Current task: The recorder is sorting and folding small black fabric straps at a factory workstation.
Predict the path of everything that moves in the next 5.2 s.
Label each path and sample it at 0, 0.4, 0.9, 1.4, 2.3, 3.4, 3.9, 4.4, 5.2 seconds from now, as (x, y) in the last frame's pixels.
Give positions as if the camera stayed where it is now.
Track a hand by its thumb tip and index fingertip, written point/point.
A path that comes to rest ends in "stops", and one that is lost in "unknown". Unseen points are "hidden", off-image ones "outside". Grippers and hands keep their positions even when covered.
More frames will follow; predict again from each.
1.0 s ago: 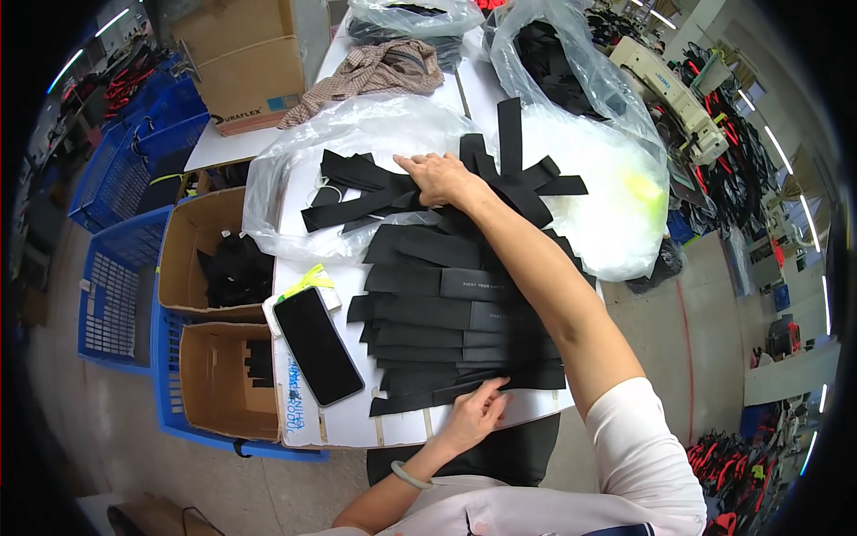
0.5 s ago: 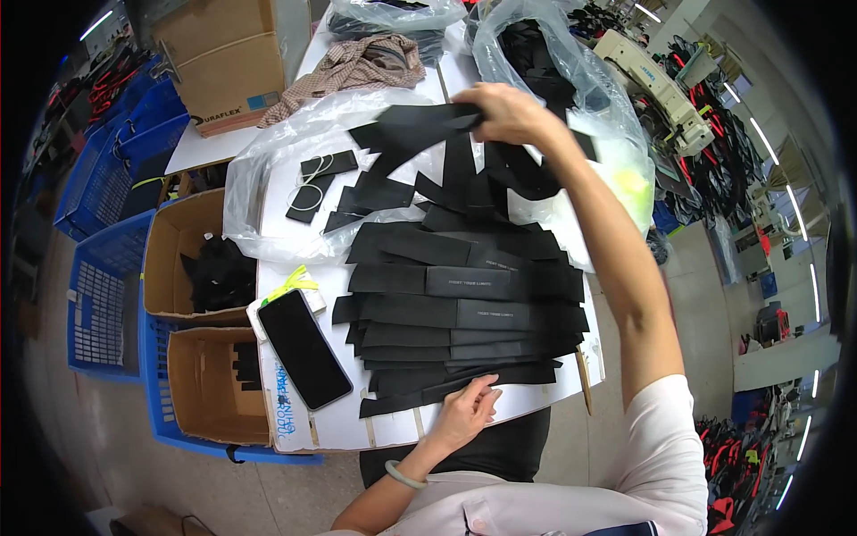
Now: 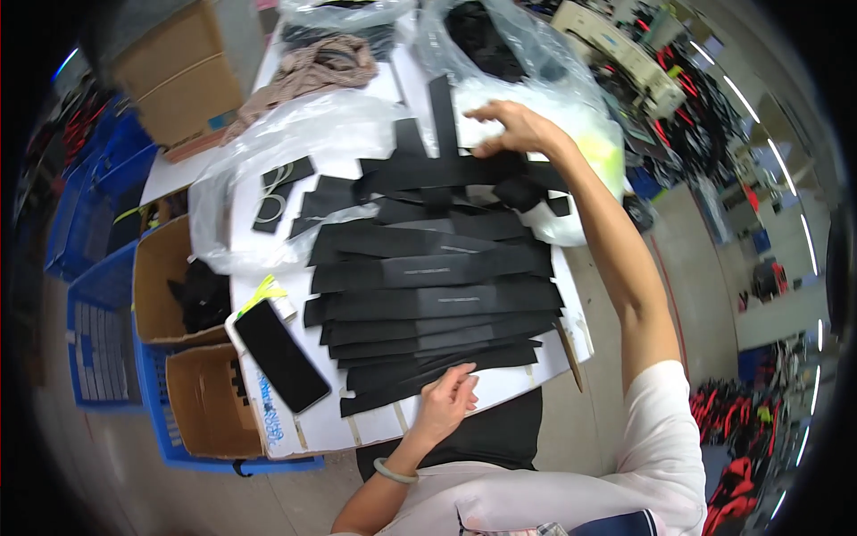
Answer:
small black rectangular fabric piece: (335, 196) (335, 196) (335, 196) (321, 218) (320, 135) (642, 302) (569, 334) (542, 357) (642, 351)
short black fabric piece: (309, 214) (309, 214) (309, 214) (309, 214) (309, 214) (335, 186) (323, 193) stops
left hand: (476, 382)/(476, 369) (470, 383)/(474, 372) (477, 381)/(479, 370) (482, 381)/(483, 371) (479, 379)/(481, 371) (339, 208)/(358, 193) (453, 341)/(453, 304) (533, 358)/(532, 372) (567, 383)/(567, 374)
right hand: (481, 154)/(471, 114) (543, 193)/(535, 165) (505, 160)/(499, 143) (321, 231)/(312, 213) (322, 135)/(328, 106) (650, 295)/(656, 289) (580, 326)/(594, 316) (563, 405)/(579, 367) (652, 386)/(662, 378)

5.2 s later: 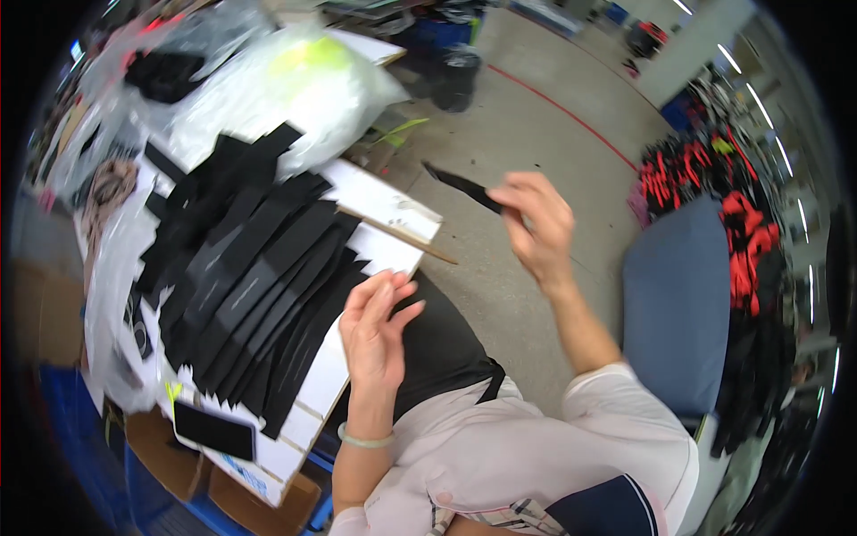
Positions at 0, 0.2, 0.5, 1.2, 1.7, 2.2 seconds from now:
small black rectangular fabric piece: (465, 186) (508, 215) (540, 260) (509, 282) (486, 288) (403, 228)
left hand: (392, 284)/(393, 272) (470, 281)/(452, 245) (532, 296)/(528, 258) (506, 287)/(500, 284) (475, 283)/(471, 286) (408, 259)/(406, 251)
right hand: (509, 212)/(503, 197) (533, 227)/(523, 209) (554, 276)/(556, 270) (510, 288)/(522, 284) (479, 270)/(490, 283) (435, 249)/(426, 236)

